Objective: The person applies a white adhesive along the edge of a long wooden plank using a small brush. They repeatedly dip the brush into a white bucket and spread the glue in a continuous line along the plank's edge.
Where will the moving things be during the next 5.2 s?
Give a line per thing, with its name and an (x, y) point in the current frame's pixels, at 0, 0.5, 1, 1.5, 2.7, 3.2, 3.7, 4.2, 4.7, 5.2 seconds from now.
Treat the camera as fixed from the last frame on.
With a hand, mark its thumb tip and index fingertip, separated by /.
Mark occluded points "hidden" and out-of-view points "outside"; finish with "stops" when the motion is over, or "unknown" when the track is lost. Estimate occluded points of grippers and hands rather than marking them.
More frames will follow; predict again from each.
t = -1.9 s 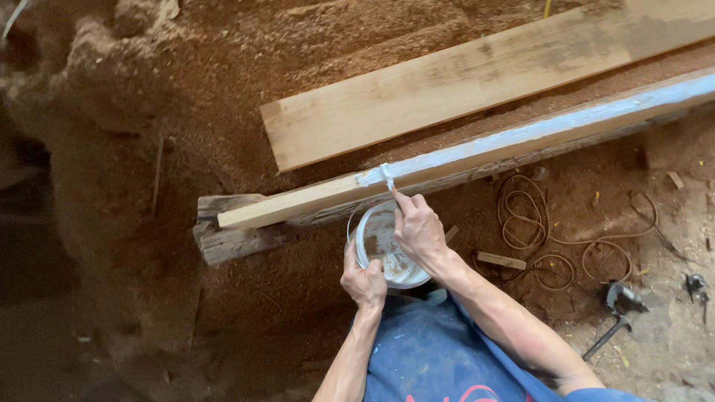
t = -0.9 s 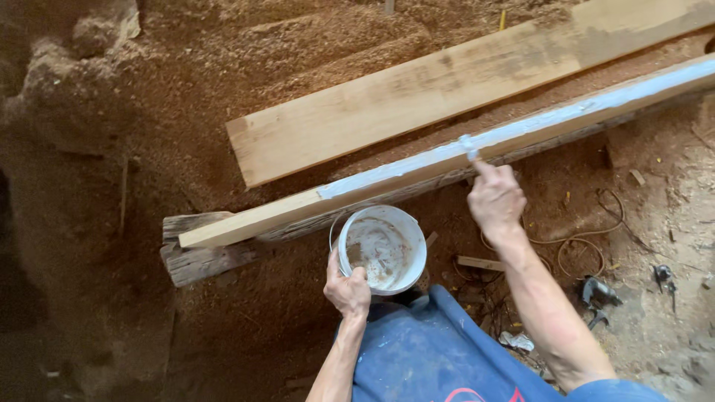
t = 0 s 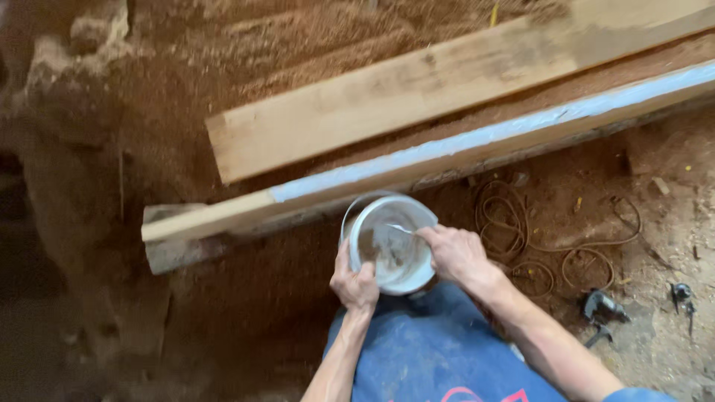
white plastic bucket: (392, 245) (397, 246) (394, 243) (394, 246) (346, 249) (328, 265) (305, 251) (288, 253) (275, 255) (284, 262)
small glue brush: (409, 231) (407, 237) (473, 156) (451, 156) (355, 212) (379, 236) (312, 220) (262, 188) (226, 196) (198, 212)
left hand: (366, 261)/(349, 234) (371, 261)/(354, 236) (364, 261)/(347, 235) (366, 264)/(349, 237) (329, 269)/(306, 246) (315, 281)/(295, 259) (291, 273)/(268, 258) (280, 278)/(256, 268) (270, 279)/(246, 273) (274, 279)/(250, 276)
right hand: (431, 245)/(418, 231) (419, 245)/(415, 239) (473, 181)/(474, 151) (455, 180)/(454, 164) (378, 219)/(366, 212) (360, 246)/(363, 244) (332, 226)/(319, 219) (284, 204)/(271, 194) (248, 210)/(235, 199) (223, 224)/(207, 213)

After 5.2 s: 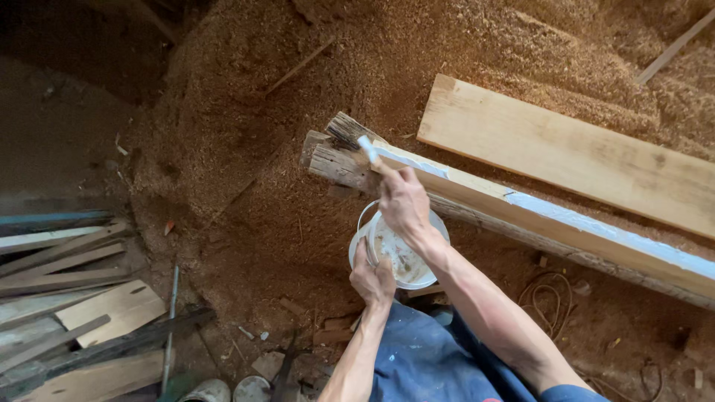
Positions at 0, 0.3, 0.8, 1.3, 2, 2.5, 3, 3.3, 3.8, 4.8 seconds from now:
white plastic bucket: (402, 249) (410, 249) (428, 268) (408, 264) (419, 263) (424, 259) (413, 254) (410, 250) (404, 244) (431, 261)
small glue brush: (374, 159) (464, 182) (489, 216) (423, 221) (434, 267) (463, 201) (440, 185) (399, 169) (395, 161) (494, 219)
left hand: (385, 257)/(362, 238) (389, 263)/(371, 238) (402, 279)/(391, 248) (386, 276)/(366, 253) (393, 278)/(378, 251) (395, 274)/(381, 246) (392, 269)/(375, 244) (391, 261)/(371, 240) (390, 252)/(367, 235) (405, 270)/(393, 241)
right hand: (385, 184)/(380, 165) (460, 213)/(465, 188) (476, 242)/(487, 218) (440, 257)/(432, 228) (452, 277)/(443, 272) (471, 230)/(466, 212) (441, 212)/(442, 196) (404, 193)/(401, 172) (400, 184)/(395, 162) (491, 244)/(499, 227)

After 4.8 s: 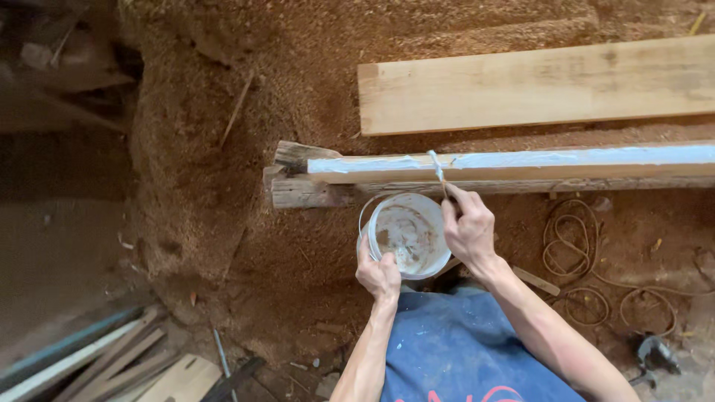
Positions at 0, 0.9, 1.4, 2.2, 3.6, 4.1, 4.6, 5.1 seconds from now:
white plastic bucket: (408, 236) (412, 239) (399, 247) (415, 246) (391, 239) (405, 239) (418, 249) (406, 244)
small glue brush: (440, 174) (367, 172) (330, 176) (414, 178) (328, 154) (402, 163) (432, 180) (341, 172)
left hand: (387, 254)/(366, 232) (385, 246)/(368, 231) (378, 259)/(356, 248) (393, 254)/(373, 234) (377, 253)/(354, 238) (387, 255)/(365, 235) (397, 256)/(380, 235) (384, 256)/(364, 239)
right hand: (446, 199)/(448, 180) (369, 199)/(370, 177) (345, 202)/(337, 182) (415, 205)/(416, 182) (336, 179)/(330, 160) (414, 196)/(409, 172) (428, 206)/(432, 183) (351, 198)/(347, 177)

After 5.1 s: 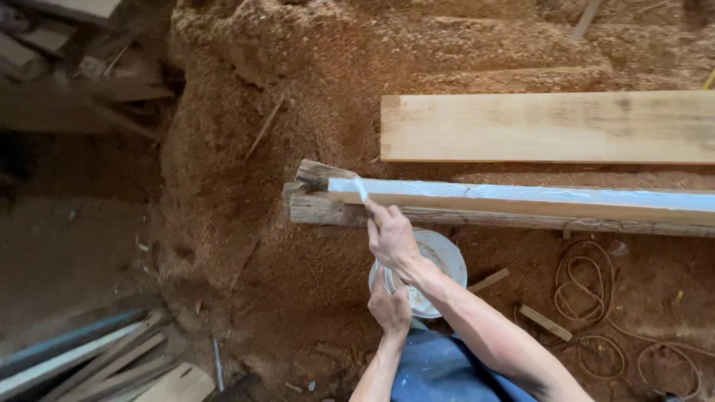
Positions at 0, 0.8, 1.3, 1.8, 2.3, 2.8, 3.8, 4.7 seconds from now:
white plastic bucket: (422, 272) (434, 275) (452, 280) (447, 281) (446, 282) (471, 277) (485, 284) (485, 290)
small glue brush: (364, 197) (474, 253) (465, 280) (445, 213) (413, 218) (621, 231) (665, 223) hidden
left hand: (399, 282)/(381, 263) (410, 288)/(393, 262) (423, 294)/(409, 266) (423, 291)/(406, 266) (423, 292)/(408, 265) (438, 285)/(428, 255) (457, 295)/(439, 268) (458, 280)/(472, 251)
right hand: (372, 222)/(369, 202) (483, 283)/(476, 260) (483, 299)/(469, 287) (454, 238)/(452, 214) (429, 243)/(425, 225) (616, 257)/(623, 237) (673, 249)/(666, 222) (494, 312)/(498, 308)

